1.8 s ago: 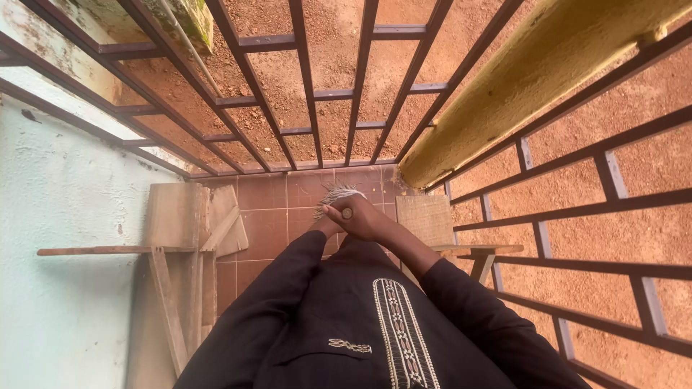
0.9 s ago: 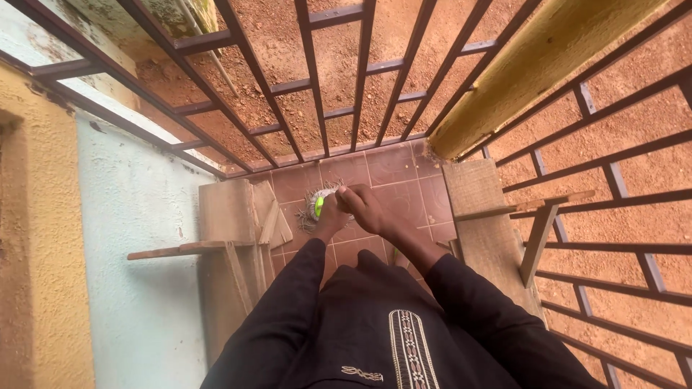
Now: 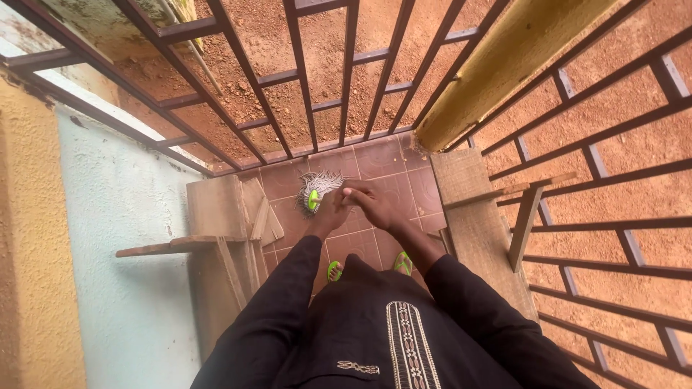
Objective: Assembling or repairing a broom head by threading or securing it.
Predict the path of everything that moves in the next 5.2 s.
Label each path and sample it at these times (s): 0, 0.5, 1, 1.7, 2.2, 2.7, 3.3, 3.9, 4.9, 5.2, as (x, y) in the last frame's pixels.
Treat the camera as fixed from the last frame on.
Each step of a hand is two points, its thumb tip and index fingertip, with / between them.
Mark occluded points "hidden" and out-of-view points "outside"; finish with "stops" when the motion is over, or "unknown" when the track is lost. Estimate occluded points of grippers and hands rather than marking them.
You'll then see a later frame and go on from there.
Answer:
string mop with green cap and wooden handle: (317, 197) (366, 183) (428, 186) (350, 203) (419, 187) (333, 216) (393, 209) (425, 206) (422, 225) (394, 235)
left hand: (353, 198)/(351, 190) (385, 193)/(386, 194) (415, 206)/(412, 202) (374, 207)/(366, 208) (411, 202)/(408, 203) (359, 220)/(354, 224) (411, 223)/(404, 219) (423, 227)/(412, 214) (415, 236)/(414, 231) (407, 246)/(401, 241)
right hand: (346, 188)/(340, 205) (372, 189)/(383, 204) (394, 212)/(400, 216) (378, 197)/(388, 215) (397, 206)/(408, 214) (373, 214)/(386, 229) (418, 214)/(427, 229) (440, 226)/(449, 239) (408, 254)/(415, 261) (424, 259)/(433, 273)

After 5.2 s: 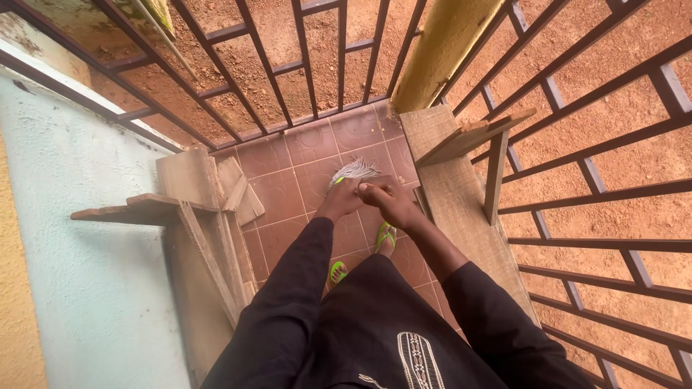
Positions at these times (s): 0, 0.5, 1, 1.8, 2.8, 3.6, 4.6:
string mop with green cap and wooden handle: (345, 176) (276, 229) (377, 191) (289, 245) (366, 217) (402, 226) (286, 307)
left hand: (367, 194)/(361, 190) (327, 208)/(328, 211) (383, 211)/(379, 206) (335, 231)/(333, 230) (375, 230)/(370, 226) (395, 233)/(391, 232) (330, 276)/(330, 275)
right hand: (365, 186)/(376, 201) (340, 187)/(344, 211) (344, 222)/(354, 234) (345, 224)/(356, 244) (375, 239)/(385, 250) (386, 263)/(404, 265) (321, 295)/(333, 308)

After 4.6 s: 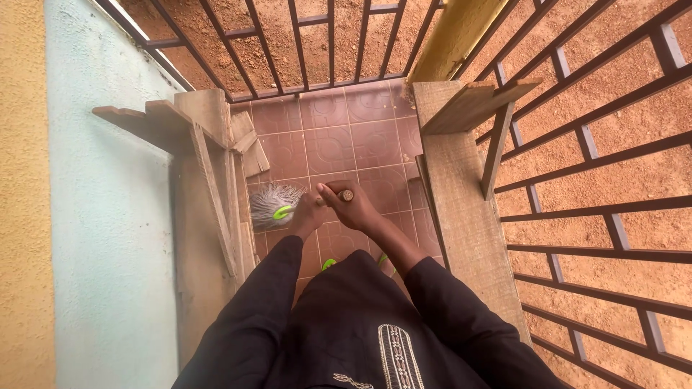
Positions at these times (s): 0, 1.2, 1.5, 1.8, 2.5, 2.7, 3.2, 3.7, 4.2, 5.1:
string mop with green cap and wooden handle: (283, 210) (272, 204) (263, 213) (327, 198) (336, 189) (288, 209) (295, 220) (375, 200) (301, 233) (385, 220)
left hand: (328, 200)/(328, 201) (319, 204)/(312, 205) (323, 202)/(321, 211) (361, 212)/(358, 212) (378, 200)/(368, 202) (344, 202)/(343, 202) (348, 206)/(342, 199) (411, 223)/(404, 222) (366, 215)/(357, 214) (397, 227)/(390, 226)
right hand: (319, 186)/(327, 203) (309, 196)/(317, 213) (326, 196)/(332, 215) (344, 204)/(359, 216) (375, 187)/(373, 203) (356, 181)/(354, 200) (340, 198)/(341, 214) (385, 211)/(385, 217) (371, 187)/(369, 206) (387, 238)/(401, 250)

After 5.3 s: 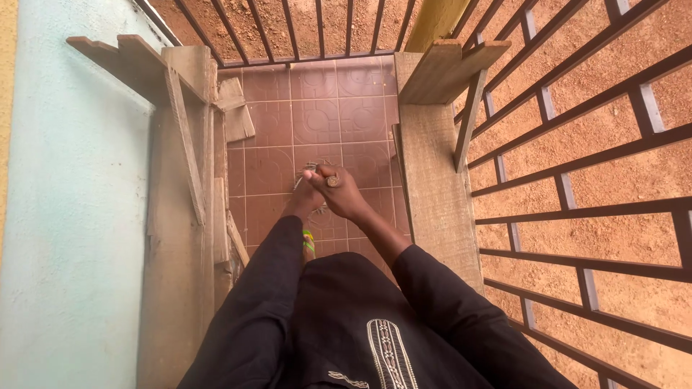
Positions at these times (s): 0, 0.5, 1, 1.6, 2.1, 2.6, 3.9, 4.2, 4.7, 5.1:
string mop with green cap and wooden handle: (313, 170) (302, 215) (342, 198) (213, 243) (317, 230) (284, 224) (356, 238) (337, 234) (312, 227) (352, 226)
left hand: (331, 182)/(325, 183) (340, 202)/(335, 197) (359, 218)/(357, 211) (275, 232)/(273, 231) (327, 239)/(323, 236) (305, 243)/(300, 237) (367, 210)/(363, 201) (339, 202)/(334, 199) (349, 193)/(344, 193) (368, 195)/(365, 194)
right hand: (306, 173)/(323, 189) (314, 199)/(319, 208) (326, 212)/(340, 225) (249, 235)/(262, 250) (260, 263)/(274, 270) (270, 244)/(279, 254) (341, 203)/(347, 220) (330, 198)/(338, 214) (337, 204)/(344, 200) (343, 196)/(360, 212)

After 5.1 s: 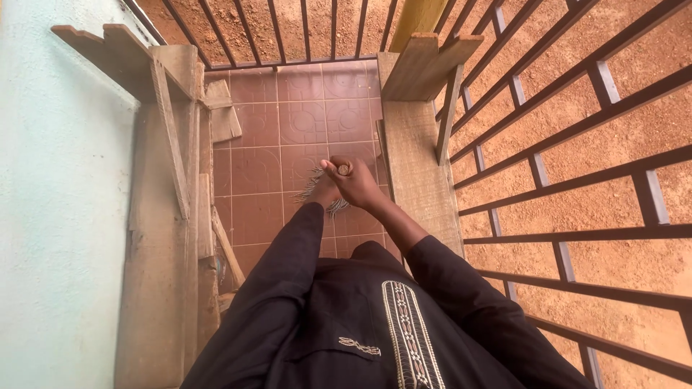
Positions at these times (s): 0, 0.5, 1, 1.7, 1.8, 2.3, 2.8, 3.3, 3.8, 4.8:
string mop with green cap and wooden handle: (333, 202) (254, 215) (213, 219) (244, 218) (223, 230) (237, 265) (357, 248) (256, 295) (248, 295) (266, 306)
left hand: (351, 178)/(347, 177) (269, 182)/(268, 179) (273, 206)/(269, 210) (303, 216)/(301, 217) (288, 222)/(285, 223) (297, 240)/(294, 242) (353, 244)/(359, 242) (309, 273)/(307, 273) (302, 264)/(298, 264) (295, 253)/(288, 253)
right hand: (321, 161)/(338, 179) (227, 170)/(237, 185) (227, 187)/(235, 209) (263, 200)/(267, 221) (258, 203)/(261, 223) (270, 241)/(282, 258) (318, 279)/(336, 286) (302, 278)/(306, 294) (266, 278)/(279, 290) (286, 250)/(288, 270)

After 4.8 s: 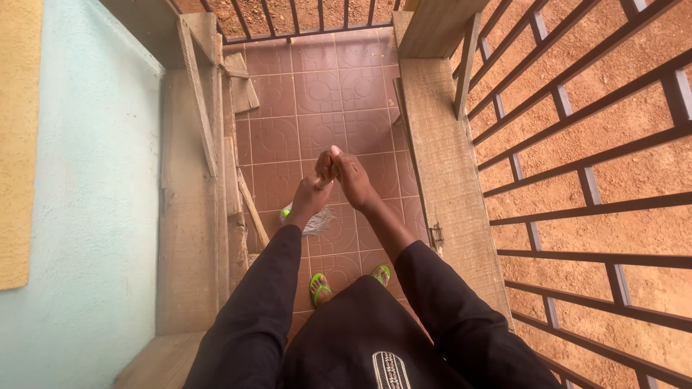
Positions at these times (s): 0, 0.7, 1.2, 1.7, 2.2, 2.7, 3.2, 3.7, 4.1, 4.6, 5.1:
string mop with green cap and wooden handle: (311, 220) (354, 217) (391, 183) (330, 189) (362, 130) (274, 123) (283, 98) (270, 49) (289, 39) (330, 8) outside
left hand: (332, 182)/(324, 184) (369, 187)/(359, 180) (370, 192)/(365, 186) (363, 165)/(359, 165) (384, 152)/(380, 151) (312, 114)/(310, 119) (320, 101)/(320, 103) (318, 52)/(312, 55) (323, 49)/(319, 50) outside/(330, 1) (341, 16)/(338, 15)
right hand: (338, 147)/(337, 172) (347, 170)/(348, 184) (358, 189)/(373, 197) (367, 146)/(371, 166) (371, 126)/(381, 138) (299, 82)/(305, 102) (277, 55)/(290, 73) (292, 8)/(310, 21) outside outside outside

